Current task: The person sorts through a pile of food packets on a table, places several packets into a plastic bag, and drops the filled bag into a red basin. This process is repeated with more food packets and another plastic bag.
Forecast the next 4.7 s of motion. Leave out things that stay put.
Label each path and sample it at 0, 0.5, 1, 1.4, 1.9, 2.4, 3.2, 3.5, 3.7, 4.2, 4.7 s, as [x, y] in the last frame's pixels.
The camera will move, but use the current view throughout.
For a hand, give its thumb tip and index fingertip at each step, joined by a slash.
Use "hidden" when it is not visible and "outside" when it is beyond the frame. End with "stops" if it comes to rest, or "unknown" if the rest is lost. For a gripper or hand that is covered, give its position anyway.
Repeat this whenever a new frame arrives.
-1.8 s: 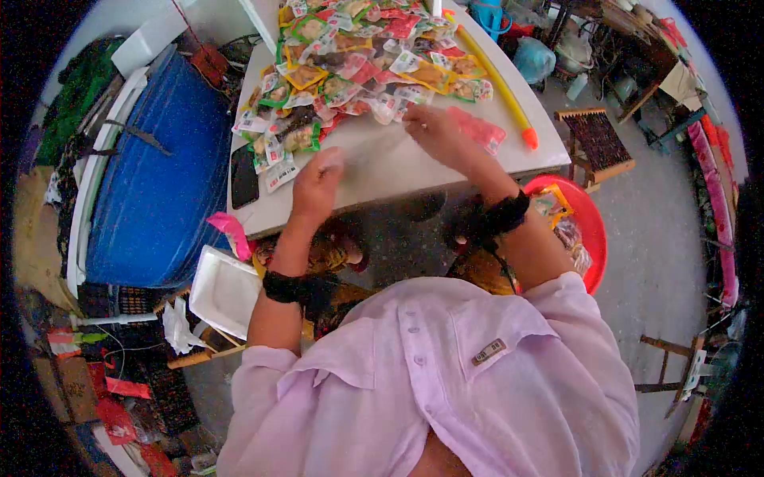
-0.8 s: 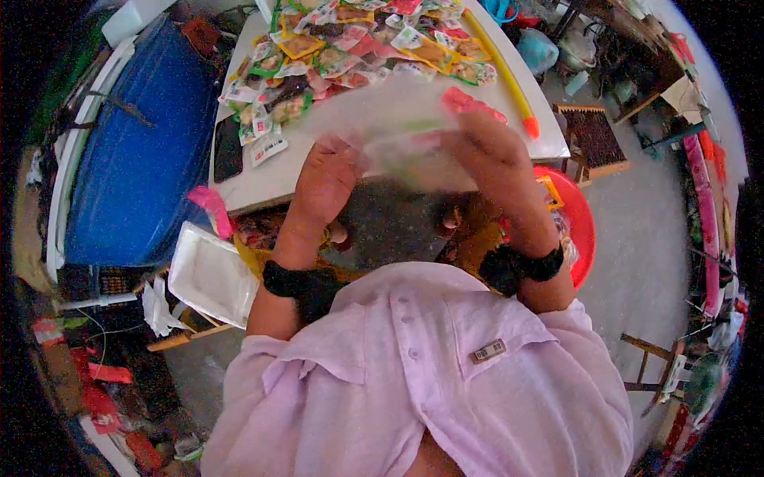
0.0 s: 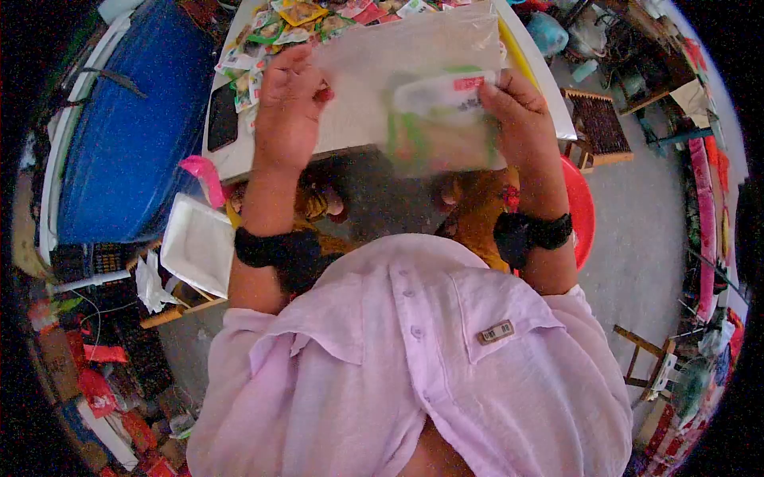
clear plastic bag with green food packets: [424, 101] [440, 104] [432, 120] [429, 124] [447, 123] [452, 174] [587, 192] [559, 222] [558, 232] [555, 213] [555, 213]
left hand: [319, 71]/[326, 61] [349, 66]/[365, 60] [363, 112]/[371, 94] [370, 120]/[374, 107] [387, 119]/[377, 105] [404, 165]/[422, 151] [371, 174]/[375, 157] [363, 196]/[362, 185] [357, 198]/[355, 189] [312, 195]/[310, 186] [225, 259]/[217, 258]
right hand: [481, 90]/[474, 86] [487, 100]/[482, 92] [471, 114]/[471, 109] [471, 114]/[472, 114] [489, 117]/[477, 113] [464, 182]/[461, 157] [605, 209]/[601, 206] [571, 228]/[571, 229] [577, 229]/[577, 231] [542, 222]/[542, 224] [505, 168]/[509, 157]

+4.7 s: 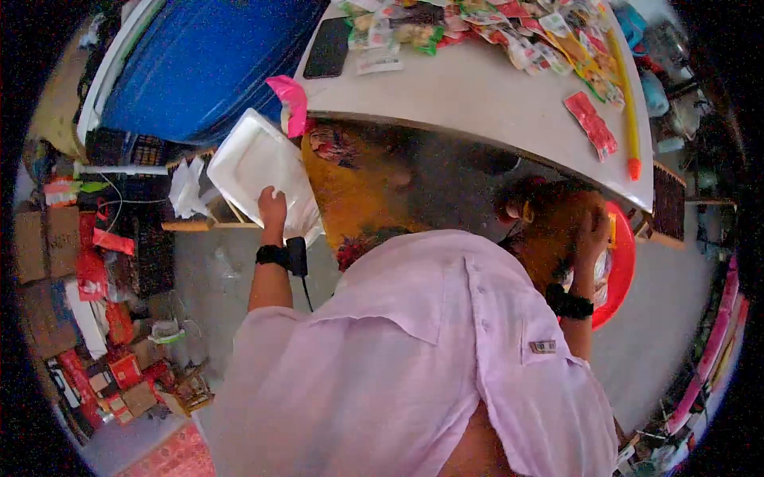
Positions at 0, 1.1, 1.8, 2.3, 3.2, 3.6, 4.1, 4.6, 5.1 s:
clear plastic bag: hidden hidden [256, 139] [427, 138] [466, 80] [468, 81] [464, 78] [467, 82] [477, 87]
red food packet: [590, 124] [590, 124] [590, 124] [590, 124] [590, 124] [590, 118] [554, 119] [549, 111] [529, 130]
left hand: [280, 191]/[271, 186] [292, 192]/[283, 186] [247, 129]/[250, 127] [485, 103]/[482, 105] [481, 106]/[478, 99] [484, 118]/[485, 105] [484, 118]/[482, 105] [489, 112]/[485, 106] [498, 113]/[496, 94]
right hand: [590, 214]/[597, 205] [581, 209]/[586, 201] [586, 189]/[591, 180] [478, 120]/[476, 117] [493, 109]/[492, 109] [594, 126]/[605, 120] [570, 137]/[583, 133] [567, 137]/[573, 137] [558, 147]/[558, 145]

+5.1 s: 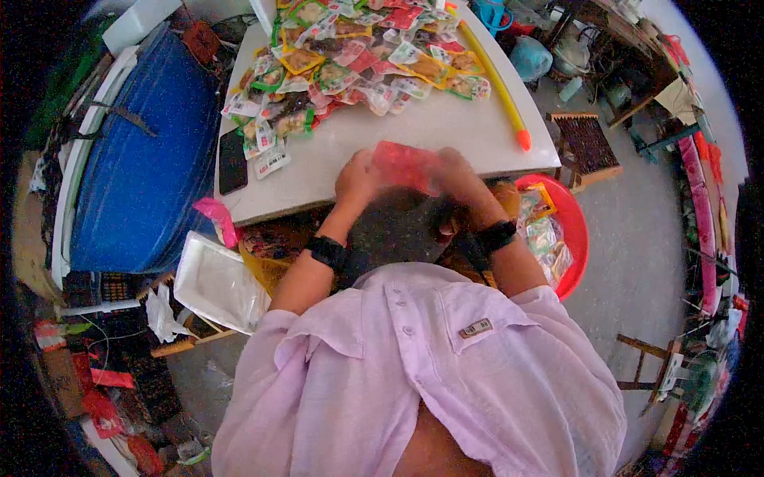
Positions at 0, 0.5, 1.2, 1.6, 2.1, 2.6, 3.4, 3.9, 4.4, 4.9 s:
clear plastic bag: [349, 153] [361, 149] [354, 150] [352, 150] [351, 149] [349, 150] [353, 153] [354, 159] [358, 162] [362, 164]
red food packet: [405, 166] [371, 154] [351, 150] [350, 150] [349, 149] [346, 150] [350, 150] stops
red food packet: hidden hidden hidden hidden hidden hidden [453, 113] [428, 157] [413, 162] [379, 171]
left hand: [373, 166]/[366, 150] [383, 168]/[383, 152] [376, 175]/[375, 163] [378, 177]/[375, 168] [376, 174]/[373, 168] [372, 175]/[370, 172] [372, 181]/[369, 176] [378, 171]/[372, 171] [386, 170]/[383, 163] [385, 181]/[382, 171]
right hand: [431, 168]/[432, 166] [394, 172]/[397, 165] [401, 137]/[404, 139] [409, 111]/[421, 109] [424, 105]/[428, 105] [387, 76]/[387, 73] [466, 121]/[469, 120] [444, 178]/[446, 173] [425, 186]/[433, 183] [403, 191]/[407, 189]

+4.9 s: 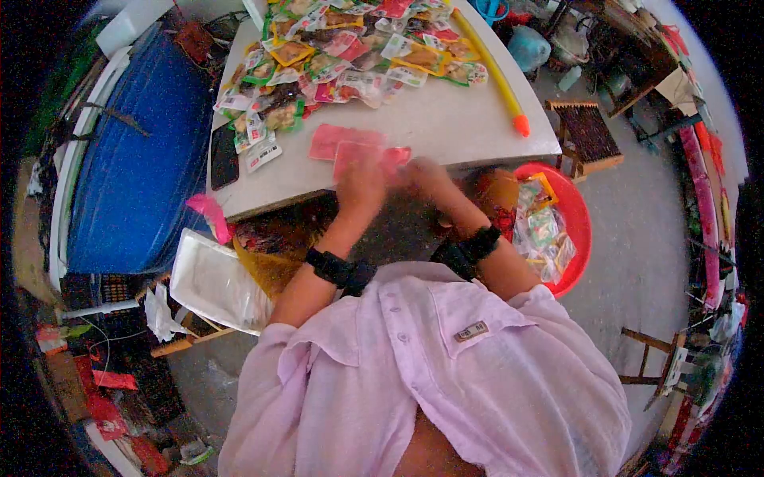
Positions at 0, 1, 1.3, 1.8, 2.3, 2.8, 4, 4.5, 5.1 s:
clear plastic bag: [353, 153] [349, 157] [348, 157] [362, 146] [378, 203] [378, 227] [561, 237] [536, 236] hidden
red food packet: [345, 140] [353, 142] [349, 143] [363, 142] [383, 192] [401, 227] [566, 232] hidden hidden
red food packet: [371, 160] [337, 165] [333, 166] [358, 154] [378, 222] [396, 239] [556, 241] hidden hidden
left hand: [377, 169]/[374, 160] [367, 202]/[371, 171] [358, 194]/[363, 178] [336, 174]/[333, 159] [350, 170]/[347, 164] [379, 220]/[384, 215] [332, 230]/[331, 228] [268, 241]/[265, 238] [237, 293]/[230, 290]
right hand: [396, 180]/[401, 178] [399, 157]/[398, 146] [385, 154]/[387, 147] [393, 127]/[389, 125] [419, 191]/[417, 173] [431, 231]/[435, 223] [577, 243]/[576, 245] [560, 195]/[559, 198] [517, 186]/[517, 182]

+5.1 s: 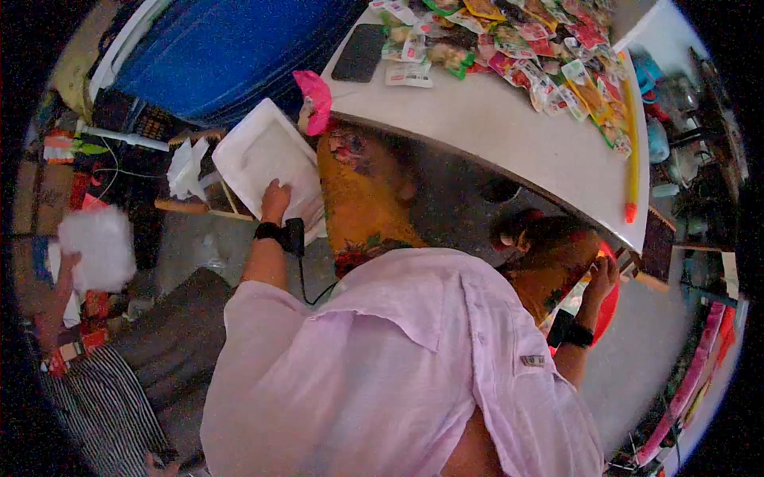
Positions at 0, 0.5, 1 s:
left hand: [283, 189]/[276, 182] [289, 186]/[285, 185] [313, 175]/[310, 173]

